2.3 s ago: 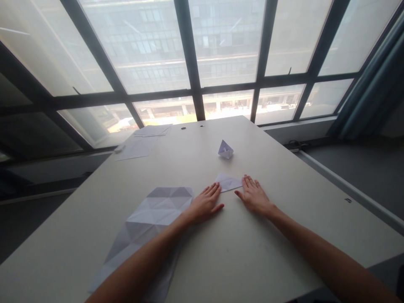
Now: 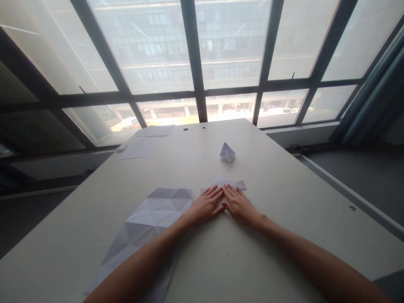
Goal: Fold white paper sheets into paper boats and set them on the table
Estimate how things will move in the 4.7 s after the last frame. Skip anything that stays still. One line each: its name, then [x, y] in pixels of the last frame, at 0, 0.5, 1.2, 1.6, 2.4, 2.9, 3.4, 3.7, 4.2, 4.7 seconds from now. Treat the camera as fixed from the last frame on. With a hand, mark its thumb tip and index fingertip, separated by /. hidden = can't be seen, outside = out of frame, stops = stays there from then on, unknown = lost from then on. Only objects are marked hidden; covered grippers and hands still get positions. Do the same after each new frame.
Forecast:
white paper folded into a triangle/diamond: [223, 184] [224, 185] [224, 185] [222, 187] [226, 182] [232, 181] [229, 187] [228, 188] [222, 186] [224, 187]
left hand: [225, 207]/[228, 189] [224, 206]/[222, 189] [219, 201]/[216, 186] [217, 198]/[215, 188] [209, 194]/[214, 186] [216, 193]/[219, 184] [220, 197]/[219, 181] [218, 196]/[218, 183] [211, 186]/[214, 178] [215, 190]/[213, 177]
right hand: [222, 203]/[223, 188] [223, 202]/[227, 187] [230, 195]/[238, 183] [232, 196]/[233, 185] [233, 186]/[245, 170] [229, 190]/[228, 196] [226, 197]/[224, 207] [225, 196]/[224, 208] [234, 186]/[229, 180] [235, 186]/[229, 179]

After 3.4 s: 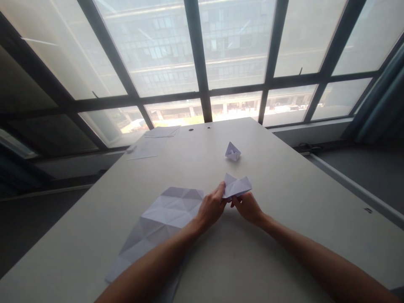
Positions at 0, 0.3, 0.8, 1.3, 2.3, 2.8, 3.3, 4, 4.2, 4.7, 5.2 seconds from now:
white paper folded into a triangle/diamond: [235, 186] [235, 187] [229, 185] [231, 186] [228, 186] [227, 187] [228, 184] [229, 186] [230, 189] [230, 183] [228, 183]
left hand: [227, 196]/[225, 180] [224, 195]/[224, 182] [218, 185]/[221, 177] [222, 189]/[219, 176] [227, 193]/[223, 179] [228, 195]/[225, 182] [229, 197]/[225, 178] [231, 200]/[223, 176] [232, 200]/[223, 177] [227, 195]/[218, 174] [230, 198]/[209, 171]
right hand: [233, 196]/[231, 206] [232, 196]/[231, 207] [240, 185]/[235, 179] [241, 185]/[236, 179] [242, 188]/[234, 184] [232, 196]/[228, 195] [234, 194]/[233, 197] [233, 195]/[233, 197] [231, 199]/[231, 202] [233, 191]/[239, 175] [231, 198]/[231, 194]

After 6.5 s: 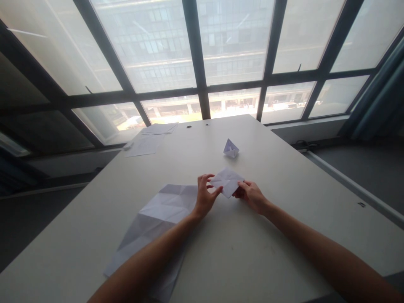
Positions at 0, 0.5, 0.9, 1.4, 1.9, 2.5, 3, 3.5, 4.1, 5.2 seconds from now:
white paper folded into a triangle/diamond: [227, 182] [229, 182] [229, 182] [228, 182] [229, 181] [230, 178] [232, 176] [226, 185] [229, 185] [230, 208]
left hand: [222, 186]/[216, 177] [231, 203]/[234, 197] [230, 202]/[233, 195] [227, 200]/[234, 192] [225, 198]/[233, 188] [225, 194]/[232, 192] [222, 188]/[226, 183] [214, 180]/[210, 170] [226, 191]/[224, 178] [228, 193]/[228, 197]
right hand: [237, 182]/[235, 188] [238, 181]/[237, 186] [237, 182]/[235, 186] [237, 184]/[233, 186] [235, 186]/[231, 185] [234, 187]/[235, 184] [237, 182]/[239, 183] [239, 185]/[234, 185] [239, 180]/[237, 178] [231, 190]/[231, 190]

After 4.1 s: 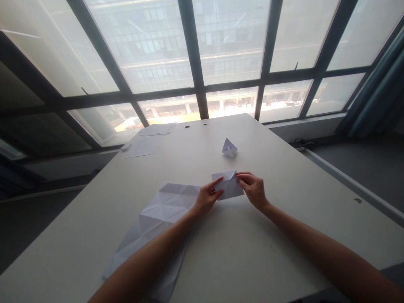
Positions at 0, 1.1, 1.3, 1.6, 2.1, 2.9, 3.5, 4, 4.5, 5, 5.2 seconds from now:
white paper folded into a triangle/diamond: [228, 184] [229, 207] [227, 204] [228, 205] [228, 206] [227, 209] [227, 207] [229, 211] [231, 202] [229, 205] [229, 206]
left hand: [225, 191]/[223, 177] [227, 192]/[227, 196] [225, 190]/[226, 193] [226, 191]/[226, 193] [227, 192]/[226, 196] [229, 192]/[231, 193] [225, 188]/[228, 195] [230, 193]/[225, 201] [225, 188]/[228, 194] stops
right hand: [238, 179]/[236, 177] [230, 189]/[230, 189] [227, 192]/[227, 192] [228, 189]/[229, 192] [228, 190]/[229, 193] [231, 189]/[232, 193] [229, 192]/[225, 193] [229, 194]/[232, 199] [232, 188]/[235, 192] [230, 191]/[236, 197] [230, 191]/[236, 198]

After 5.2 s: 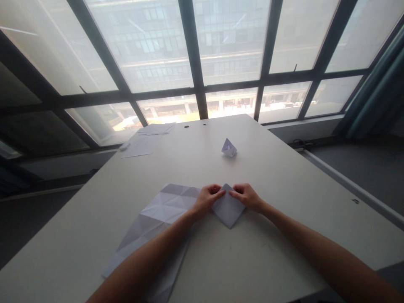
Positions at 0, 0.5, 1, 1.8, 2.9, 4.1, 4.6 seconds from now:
white paper folded into a triangle/diamond: [228, 206] [228, 211] [227, 205] [231, 196] [227, 186] stops
left hand: [226, 191]/[227, 192] [229, 194]/[231, 193] [225, 188]/[226, 188] [226, 192]/[224, 180] [213, 182]/[219, 183] [221, 187]/[217, 180] [223, 190]/[223, 187]
right hand: [229, 191]/[235, 198] [230, 190]/[237, 199] [229, 194]/[230, 197] [235, 183]/[233, 179] [238, 187]/[231, 184] [234, 184]/[235, 177] [234, 187]/[234, 189]

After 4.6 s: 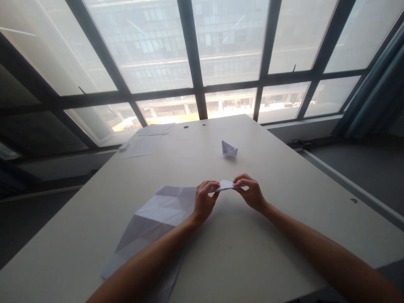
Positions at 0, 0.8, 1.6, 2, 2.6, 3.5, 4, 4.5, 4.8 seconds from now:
white paper folded into a triangle/diamond: [225, 186] [229, 191] [227, 187] [225, 188] [223, 187] [227, 182] [223, 190] [223, 194] [224, 195]
left hand: [223, 190]/[222, 187] [227, 195]/[227, 200] [225, 191]/[227, 197] [227, 193]/[227, 198] [222, 186]/[224, 197] [219, 183]/[226, 194] [219, 186]/[225, 194] [225, 192]/[225, 201] [229, 195]/[228, 199]
right hand: [233, 187]/[233, 189] [238, 183]/[237, 185] [231, 188]/[229, 187] [227, 193]/[230, 197] [230, 187]/[234, 195] [234, 182]/[238, 189] [230, 188]/[232, 196] [227, 191]/[230, 194] [225, 197]/[230, 195]

